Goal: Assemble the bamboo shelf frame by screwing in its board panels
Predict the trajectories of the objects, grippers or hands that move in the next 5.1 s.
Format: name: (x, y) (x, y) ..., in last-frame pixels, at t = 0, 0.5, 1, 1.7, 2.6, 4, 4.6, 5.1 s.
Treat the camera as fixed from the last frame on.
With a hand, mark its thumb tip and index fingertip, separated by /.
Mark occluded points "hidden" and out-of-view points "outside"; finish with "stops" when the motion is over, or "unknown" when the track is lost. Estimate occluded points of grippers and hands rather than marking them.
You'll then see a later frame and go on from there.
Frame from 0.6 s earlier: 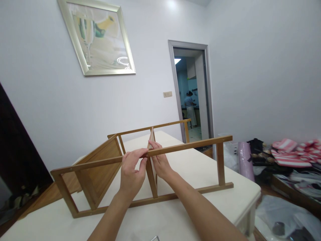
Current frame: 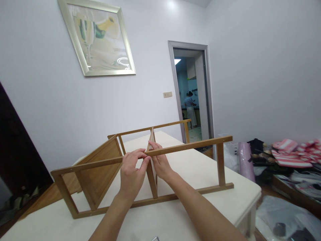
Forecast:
left hand: (147, 156)/(147, 158) (146, 157)/(147, 153) (146, 155)/(148, 156) (145, 155)/(148, 155) (144, 155)/(148, 156) (145, 155)/(149, 156) (144, 183)/(146, 178) (129, 203)/(131, 206)
right hand: (152, 152)/(149, 141) (153, 151)/(149, 141) (152, 151)/(149, 141) (157, 163)/(154, 153) (160, 166)/(157, 159) (157, 167)/(153, 163) (158, 164)/(156, 156) (171, 198)/(162, 178)

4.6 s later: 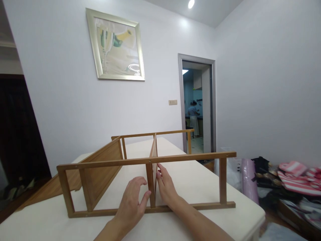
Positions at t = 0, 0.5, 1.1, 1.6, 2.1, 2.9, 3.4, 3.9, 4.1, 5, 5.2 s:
bamboo board panel: (154, 156) (150, 157) (150, 157) (148, 156) (146, 157) (147, 157) (146, 157) (147, 155) (149, 154) (147, 153) (146, 153)
left hand: (143, 190)/(145, 185) (124, 210)/(126, 213) (121, 215)/(120, 225) (150, 170)/(157, 171) (152, 173)/(160, 174) (153, 187)/(156, 178) (157, 199)/(159, 189) (155, 194)/(155, 186) (156, 193)/(156, 187) (156, 189)/(158, 190) (155, 189)/(156, 190)
right hand: (158, 172)/(156, 163) (168, 210)/(161, 187) (164, 203)/(156, 180) unknown

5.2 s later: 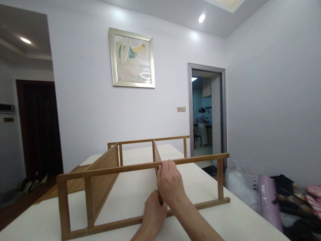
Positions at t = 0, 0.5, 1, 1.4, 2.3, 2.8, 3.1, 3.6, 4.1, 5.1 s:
left hand: (163, 198)/(164, 200) (162, 185)/(165, 184) (162, 181)/(164, 180) (161, 180)/(163, 177) (161, 180)/(163, 176) (162, 174)/(161, 174) (161, 177)/(159, 175) (162, 177)/(159, 176) (162, 177)/(161, 175) (163, 171)/(163, 170)
right hand: (163, 166)/(160, 170) (162, 165)/(161, 170) (164, 169)/(157, 168) (163, 166)/(160, 170) (161, 166)/(157, 170) (169, 173)/(164, 169) (169, 178)/(163, 169) (166, 181)/(160, 168) (170, 177)/(167, 166) (172, 162)/(170, 161)

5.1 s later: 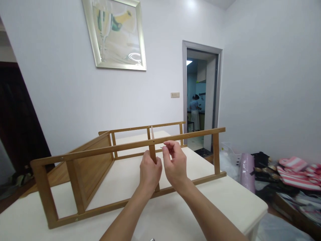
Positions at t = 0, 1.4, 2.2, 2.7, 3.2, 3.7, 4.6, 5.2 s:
bamboo shelf frame: (152, 153) (152, 154) (152, 153) (151, 154) (151, 155) (152, 155) (155, 158) (155, 161)
small metal screw: (153, 142) (153, 142) hidden hidden hidden hidden (158, 149) (157, 150)
left hand: (156, 155)/(156, 154) (158, 156)/(156, 154) (157, 154)/(157, 155) (158, 156)/(158, 153) (159, 156)/(158, 155) (158, 154)/(158, 156) (159, 157)/(160, 162) (161, 163)/(162, 161)
right hand: (165, 146)/(163, 145) (157, 142)/(150, 142) (151, 143)/(155, 143) (156, 144)/(154, 144) (154, 143)/(156, 146) (155, 145)/(158, 146) (158, 152)/(161, 154) (162, 152)/(159, 154)

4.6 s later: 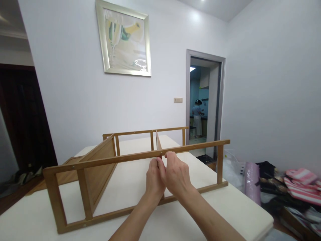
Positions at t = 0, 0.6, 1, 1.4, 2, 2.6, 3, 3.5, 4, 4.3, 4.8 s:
bamboo board panel: (160, 149) (160, 150) (159, 149) (158, 149) (157, 151) (157, 151) (157, 149) (155, 153) stops
left hand: (162, 162)/(163, 167) (163, 168)/(165, 166) (163, 167)/(164, 167) (164, 168)/(163, 168) (162, 168)/(160, 166) (160, 190)/(158, 180) (159, 196)/(164, 184) (158, 195)/(164, 189) (158, 195)/(163, 184) (158, 194)/(159, 181) (159, 195)/(159, 182)
right hand: (161, 157)/(164, 160) (165, 158)/(163, 159) (163, 156)/(164, 160) (164, 159)/(163, 161) (160, 209)/(161, 216) (166, 201)/(160, 193) (166, 190)/(160, 175) (157, 170)/(157, 178) stops

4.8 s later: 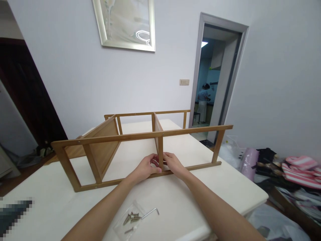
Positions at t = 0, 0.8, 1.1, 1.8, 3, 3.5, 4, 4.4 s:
clear plastic bag of screws: (130, 220) (128, 221) (128, 222) (128, 218) (136, 205) (138, 207) stops
right hand: (162, 151)/(158, 156) (132, 219)/(130, 214) (131, 222)/(131, 217) (137, 215)/(134, 213) (137, 216)/(134, 218) (155, 198)/(145, 192) (149, 204)/(144, 208) (161, 191)/(158, 194)

